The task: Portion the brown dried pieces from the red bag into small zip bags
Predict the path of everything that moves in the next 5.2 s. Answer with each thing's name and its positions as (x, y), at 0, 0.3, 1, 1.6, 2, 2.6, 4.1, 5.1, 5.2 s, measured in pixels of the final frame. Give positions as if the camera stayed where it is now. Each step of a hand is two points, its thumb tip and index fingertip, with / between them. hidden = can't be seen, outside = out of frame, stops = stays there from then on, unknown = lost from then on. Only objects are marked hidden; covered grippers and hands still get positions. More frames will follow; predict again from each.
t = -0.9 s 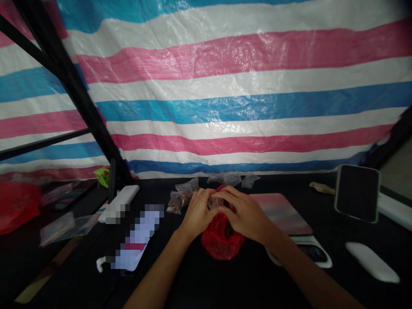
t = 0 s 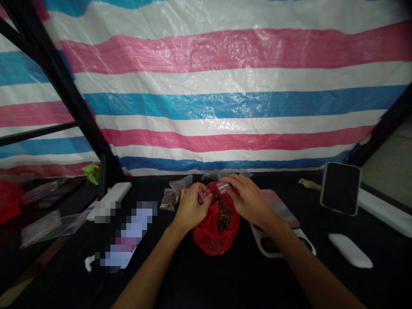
small clear plastic scoop cup: (223, 188) (224, 203) (225, 202) (225, 204) (218, 205) (219, 192) (223, 202) (223, 205) (224, 206)
red plastic bag of brown dried pieces: (216, 221) (216, 221) (215, 216) (215, 220) (214, 218) (214, 218) (212, 219) (216, 208) (218, 206)
left hand: (210, 195)/(208, 193) (206, 205)/(206, 199) (207, 201)/(204, 192) (203, 208)/(206, 197) (205, 207)/(207, 197) (208, 196)/(208, 196) (203, 206)/(196, 192) (203, 198)/(198, 196) (209, 204)/(204, 196)
right hand: (230, 189)/(218, 181) (234, 209)/(222, 203) (232, 209)/(224, 201) (233, 210)/(222, 204) (223, 211)/(218, 206) (223, 196)/(218, 186) (226, 204)/(221, 202) (234, 209)/(225, 205) (236, 211)/(226, 206)

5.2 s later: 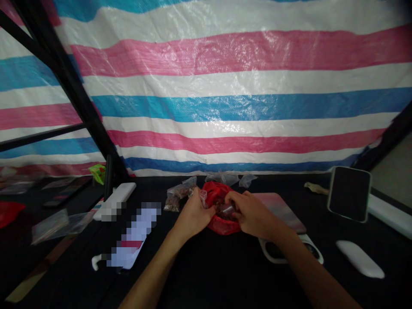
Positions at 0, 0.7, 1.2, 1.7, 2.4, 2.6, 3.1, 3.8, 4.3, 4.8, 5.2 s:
small clear zip bag: (203, 198) (199, 198) (201, 200) (200, 200) (209, 203) (209, 204) (211, 206) (210, 204) (199, 198) (194, 194) (196, 194)
small clear plastic scoop cup: (227, 209) (222, 208) (220, 210) (223, 206) (217, 199) (217, 202) (218, 203) (219, 201) (225, 209) (224, 205) (222, 205)
left hand: (213, 207)/(207, 199) (207, 212)/(206, 199) (215, 211)/(212, 199) (214, 201)/(209, 199) (216, 205)/(214, 200) (219, 205)/(215, 201) (221, 208)/(218, 203) (218, 204)/(213, 203) (203, 207)/(199, 198) (205, 196)/(203, 189) (214, 197)/(204, 191)
right hand: (240, 214)/(230, 209) (232, 213)/(220, 203) (227, 215)/(220, 206) (230, 213)/(223, 204) (224, 204)/(215, 194) (226, 204)/(212, 196) (220, 207)/(212, 199) (226, 202)/(216, 197) (234, 214)/(223, 208) (230, 211)/(220, 201) (227, 210)/(221, 202)

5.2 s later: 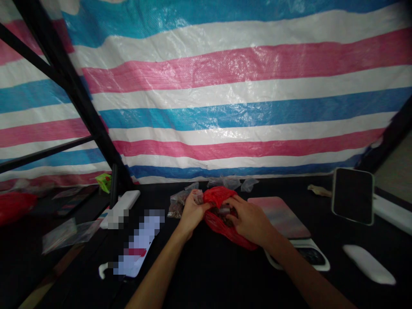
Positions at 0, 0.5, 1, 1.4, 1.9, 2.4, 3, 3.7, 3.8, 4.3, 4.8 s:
small clear zip bag: (198, 199) (199, 200) (200, 202) (202, 205) (201, 208) (201, 199) (211, 206) (211, 204) (210, 203) (217, 211) (215, 212)
small clear plastic scoop cup: (225, 210) (229, 210) (224, 213) (223, 214) (225, 209) (224, 209) (219, 204) (222, 198) (224, 198) (230, 206) (230, 202)
left hand: (217, 202)/(206, 196) (212, 203)/(206, 196) (213, 207)/(205, 200) (214, 211)/(215, 202) (214, 200)/(213, 199) (209, 199)/(207, 198) (218, 207)/(218, 205) (218, 202)/(217, 201) (217, 201)/(217, 200) (212, 213)/(217, 208) (210, 211)/(219, 195)
right hand: (230, 215)/(223, 207) (229, 214)/(228, 208) (230, 217)/(222, 213) (229, 218)/(223, 210) (232, 214)/(227, 211) (232, 216)/(223, 207) (227, 205)/(216, 198) (231, 204)/(227, 196) (234, 205)/(229, 196) (240, 209)/(226, 200) (238, 207)/(225, 200)

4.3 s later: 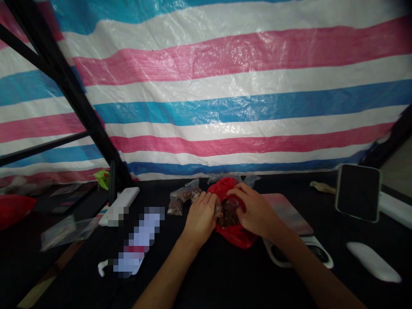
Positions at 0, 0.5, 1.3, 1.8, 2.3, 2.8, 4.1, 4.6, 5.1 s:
small clear zip bag: (218, 209) (216, 209) (218, 210) (217, 208) (217, 201) (226, 200) (224, 201) (228, 196) (259, 203)
left hand: (213, 211)/(218, 206) (210, 209)/(220, 192) (212, 212)/(220, 207) (211, 211)/(218, 207) (222, 206)/(217, 195) (223, 196)/(217, 188) (224, 195)/(219, 194) (223, 198)/(221, 200) (207, 192)/(213, 199)
right hand: (242, 207)/(227, 197) (240, 205)/(226, 198) (239, 201)/(226, 199) (237, 208)/(227, 210) (226, 204)/(223, 205) (233, 192)/(228, 190) (230, 193)/(230, 185) (226, 200)/(224, 187) (264, 196)/(257, 196)

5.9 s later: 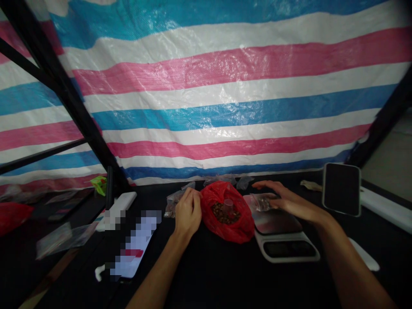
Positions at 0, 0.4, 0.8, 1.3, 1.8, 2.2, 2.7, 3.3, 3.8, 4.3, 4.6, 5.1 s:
small clear zip bag: (260, 203) (260, 203) (259, 196) (238, 203) (254, 199) (260, 204) (260, 204) (260, 204) (260, 204) (260, 200) (246, 202) (245, 203)
left hand: (196, 193)/(202, 201) (194, 191)/(200, 199) (196, 192)/(202, 201) (196, 192)/(202, 203) (196, 192)/(202, 202) (201, 195)/(206, 203) (205, 207)/(213, 209) (203, 204)/(211, 206) stops
right hand: (273, 204)/(254, 187) (270, 212)/(252, 187) (253, 201)/(246, 190) (237, 206)/(225, 194) (255, 203)/(242, 195) (266, 193)/(253, 186) (267, 195)/(254, 189) (267, 199)/(255, 193) (274, 210)/(252, 193) (261, 208)/(250, 199) (240, 210)/(235, 200) (238, 210)/(231, 196)

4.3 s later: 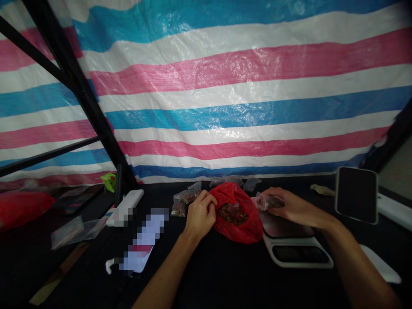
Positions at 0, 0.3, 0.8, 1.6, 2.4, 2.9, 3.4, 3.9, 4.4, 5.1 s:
small clear zip bag: (269, 202) (254, 204) (253, 205) (265, 202) stops
right hand: (270, 211)/(258, 201) (248, 212)/(242, 201) (246, 211)/(238, 197) (275, 199)/(257, 188) (276, 196)/(262, 189) (275, 200)/(259, 189) (276, 208)/(255, 189) stops

